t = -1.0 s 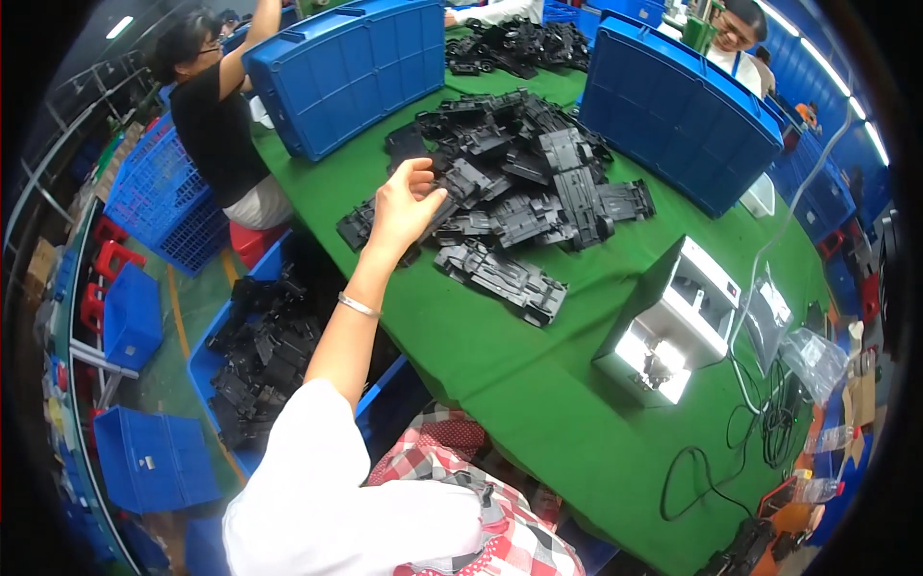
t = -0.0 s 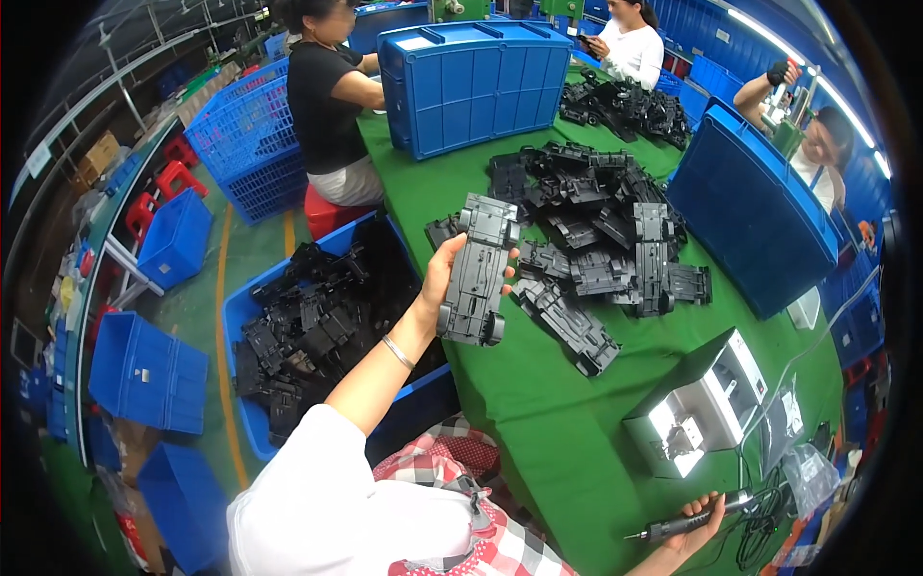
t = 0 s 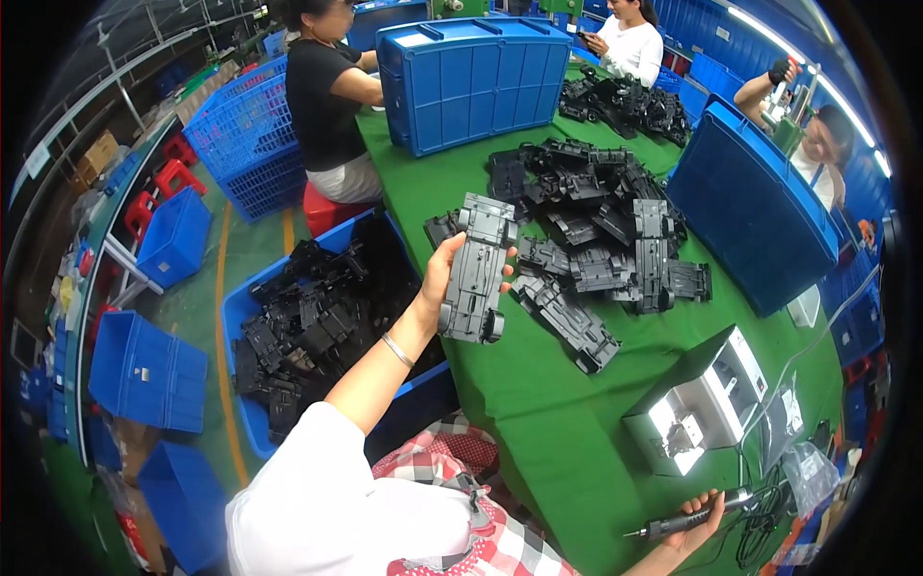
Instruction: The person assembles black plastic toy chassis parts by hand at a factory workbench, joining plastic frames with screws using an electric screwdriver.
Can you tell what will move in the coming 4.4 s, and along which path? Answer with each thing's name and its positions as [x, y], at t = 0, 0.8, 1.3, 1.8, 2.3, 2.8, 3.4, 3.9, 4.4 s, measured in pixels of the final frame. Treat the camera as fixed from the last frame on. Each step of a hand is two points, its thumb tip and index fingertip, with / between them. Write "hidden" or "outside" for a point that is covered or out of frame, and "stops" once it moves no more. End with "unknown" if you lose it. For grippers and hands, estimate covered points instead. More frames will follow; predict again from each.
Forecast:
black plastic toy car chassis: [477, 268] [509, 297] [514, 288] [476, 279] [525, 345] [535, 387] [564, 466] stops
black electric screwdriver: [692, 516] [688, 519] [685, 512] [680, 510] [681, 508] [681, 518] [748, 494] [709, 481] [690, 485]
left hand: [465, 232]/[506, 236] [534, 257]/[501, 233] [537, 258]/[502, 236] [472, 239]/[497, 250] [564, 306]/[559, 306] [563, 357]/[577, 357] [597, 445]/[601, 438] stops
right hand: [725, 494]/[716, 491] [726, 497]/[717, 492] [720, 490]/[711, 487] [712, 486]/[704, 486] [713, 483]/[704, 487] [716, 494]/[709, 490] [744, 456]/[777, 455] [698, 452]/[732, 440] [659, 448]/[692, 448]

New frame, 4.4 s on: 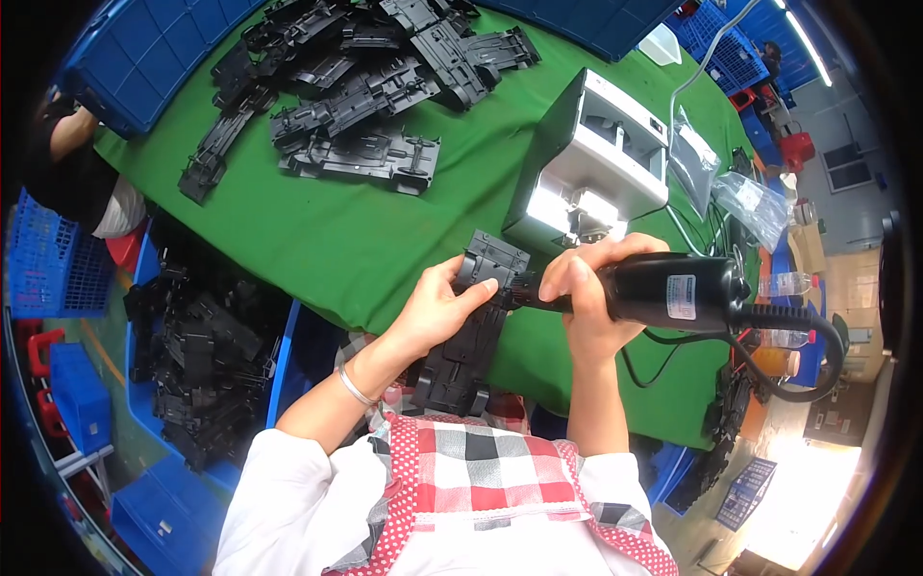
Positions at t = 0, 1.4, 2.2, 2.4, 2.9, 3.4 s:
black plastic toy car chassis: [470, 325] [470, 335] [418, 235] [424, 230] [451, 241] [411, 220]
black electric screwdriver: [637, 289] [630, 281] [660, 289] [640, 297] [633, 314] [632, 285]
left hand: [494, 284]/[495, 270] [495, 304]/[500, 302] [445, 281]/[449, 263] [452, 276]/[456, 258] [480, 285]/[485, 273] [453, 263]/[456, 254]
right hand: [567, 259]/[612, 241] [569, 269]/[607, 228] [637, 261]/[677, 218] [596, 270]/[640, 230] [613, 302]/[647, 266] [667, 260]/[653, 244]

